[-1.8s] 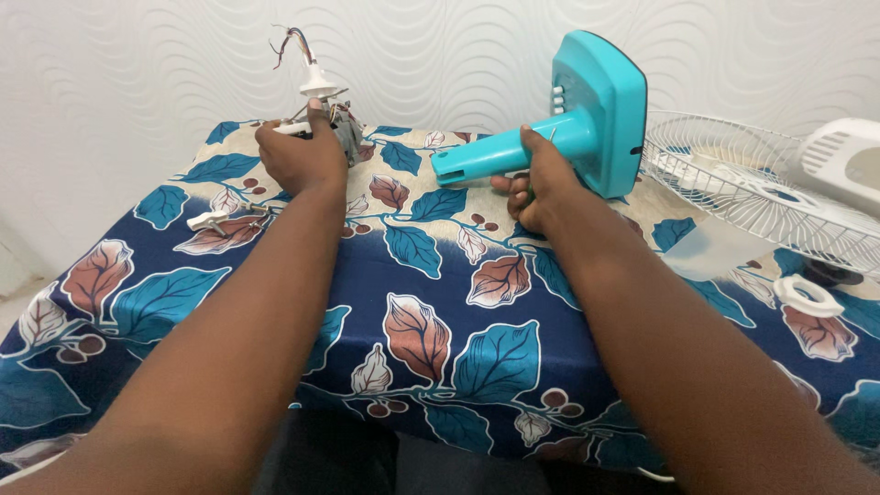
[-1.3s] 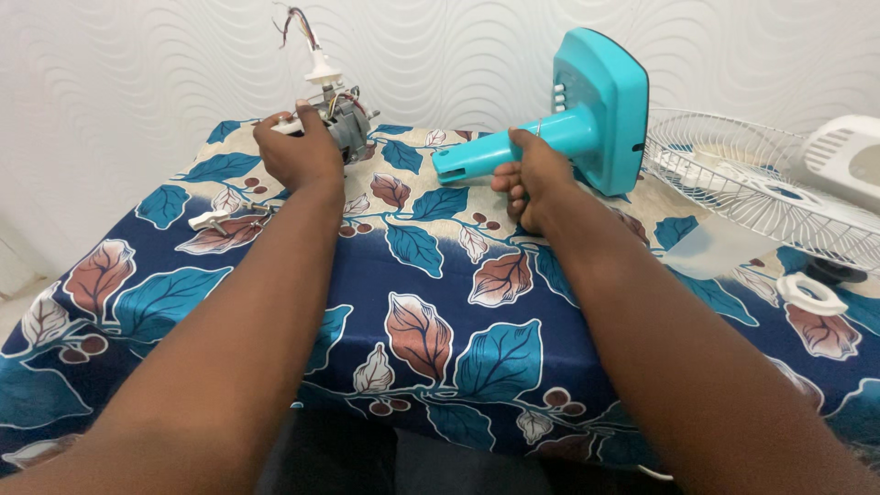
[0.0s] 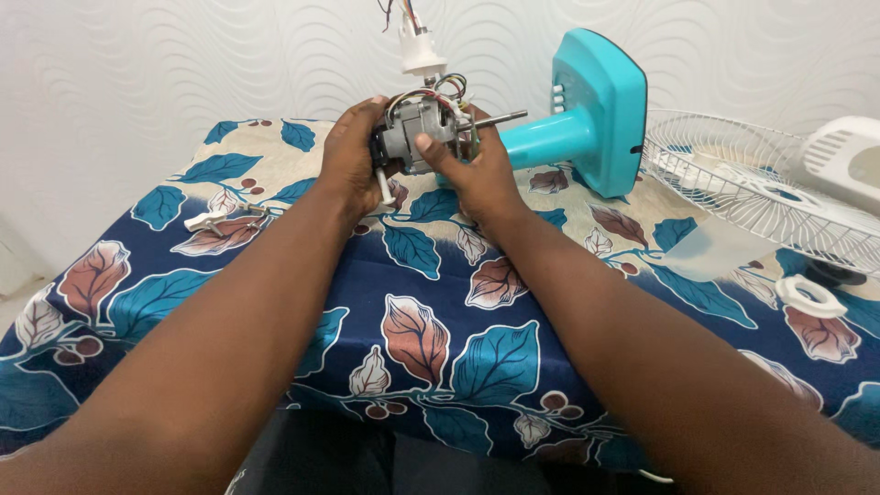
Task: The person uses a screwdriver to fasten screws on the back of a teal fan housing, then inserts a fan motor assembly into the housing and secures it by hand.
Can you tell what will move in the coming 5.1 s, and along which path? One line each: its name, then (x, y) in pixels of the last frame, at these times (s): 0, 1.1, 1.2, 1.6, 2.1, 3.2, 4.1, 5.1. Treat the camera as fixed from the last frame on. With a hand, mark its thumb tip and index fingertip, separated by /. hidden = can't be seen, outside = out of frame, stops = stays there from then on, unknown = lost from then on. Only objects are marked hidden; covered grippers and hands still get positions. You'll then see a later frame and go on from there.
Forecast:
grey fan motor with white bracket and wires: (419, 131) (399, 145) (391, 143) (356, 142) (335, 153) (325, 139) (375, 160) (319, 146)
small green screwdriver: (473, 133) (509, 129) (500, 130) (446, 164) (472, 146) (546, 144) stops
left hand: (377, 95)/(391, 98) (368, 115)/(381, 127) (366, 107)/(380, 124) (351, 104)/(349, 124) (339, 111)/(333, 131) (389, 165)/(398, 126) (391, 205)/(399, 147) (418, 186)/(396, 187)
right hand: (420, 139)/(452, 106) (459, 130)/(457, 142) (451, 140)/(450, 150) (416, 188)/(404, 174) (435, 158)/(440, 178) (504, 135)/(501, 146) (512, 128)/(508, 146) (516, 122)/(512, 142)

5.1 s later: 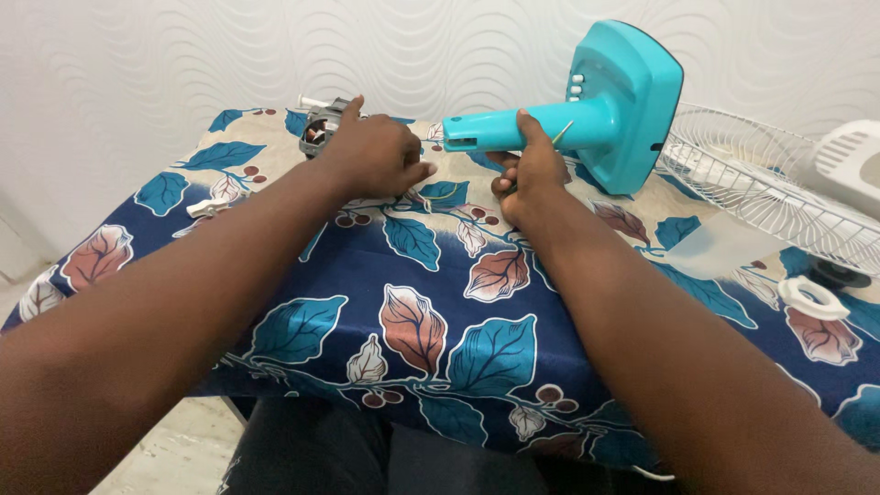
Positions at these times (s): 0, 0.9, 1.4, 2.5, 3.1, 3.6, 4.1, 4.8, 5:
grey fan motor with white bracket and wires: (323, 132) (402, 137) (397, 130) (386, 136) stops
teal fan base with neck: (600, 118) (583, 122) (580, 123) (557, 124) stops
small green screwdriver: (560, 136) (543, 138) (539, 137) (515, 136) (524, 135) stops
left hand: (422, 175)/(400, 176) (411, 168)/(404, 129) (413, 165)/(400, 117) (402, 179)/(388, 120) stops
right hand: (524, 113)/(519, 133) (502, 120)/(502, 132) (496, 114)/(493, 134) (465, 123)/(463, 137) (489, 107)/(476, 131) (480, 107)/(479, 127) stops

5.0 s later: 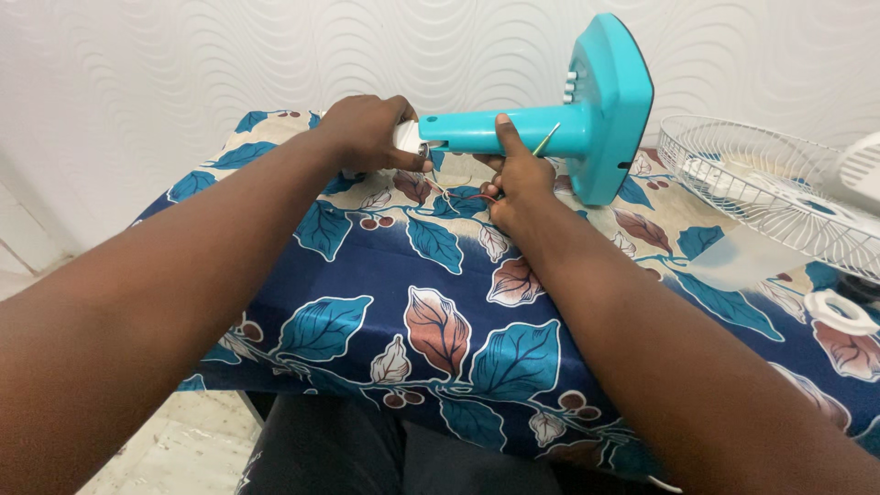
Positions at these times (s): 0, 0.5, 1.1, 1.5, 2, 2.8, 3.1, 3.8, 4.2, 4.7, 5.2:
teal fan base with neck: (580, 124) (581, 124) (581, 125) (580, 120) (583, 111) (596, 112) (624, 121) (605, 116) (594, 114) (589, 113) (585, 118)
small green screwdriver: (545, 142) (545, 141) (546, 142) (544, 139) (538, 133) (555, 134) (579, 137) (562, 135) (552, 134) stops
left hand: (426, 178)/(403, 121) (427, 177)/(404, 122) (421, 180)/(404, 123) (403, 188)/(401, 130) (404, 177)/(401, 113) (406, 176)/(399, 106) (407, 176)/(396, 102) (411, 175)/(400, 104) (411, 179)/(403, 108) (411, 178)/(403, 107) (414, 182)/(407, 117)
right hand: (501, 116)/(499, 137) (502, 115)/(499, 136) (502, 115)/(498, 137) (501, 114)/(499, 134) (497, 110)/(494, 130) (506, 108)/(510, 128) (535, 105)/(533, 129) (516, 108)/(516, 131) (503, 113)/(505, 135) (497, 113)/(503, 135) (497, 117)/(501, 136)

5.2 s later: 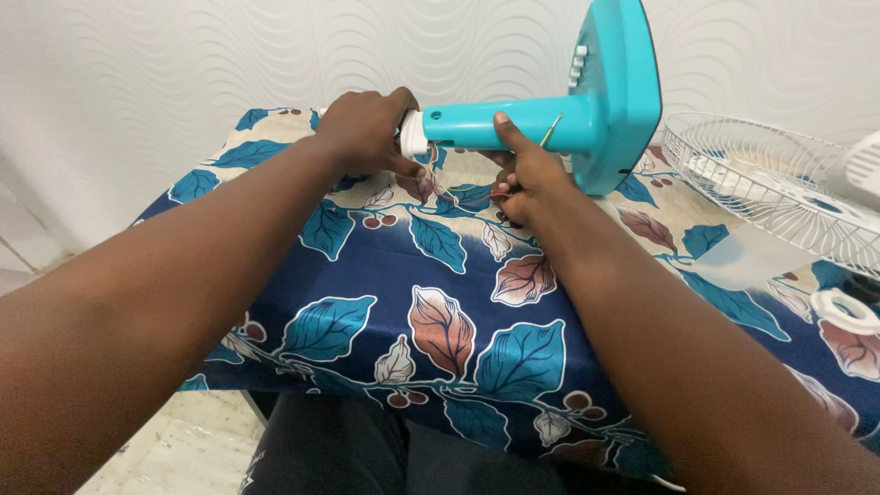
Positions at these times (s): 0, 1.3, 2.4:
grey fan motor with white bracket and wires: (411, 132) (359, 137) (354, 140)
left hand: (416, 180)/(409, 115) (344, 122)/(338, 104) (287, 199)/(289, 194)

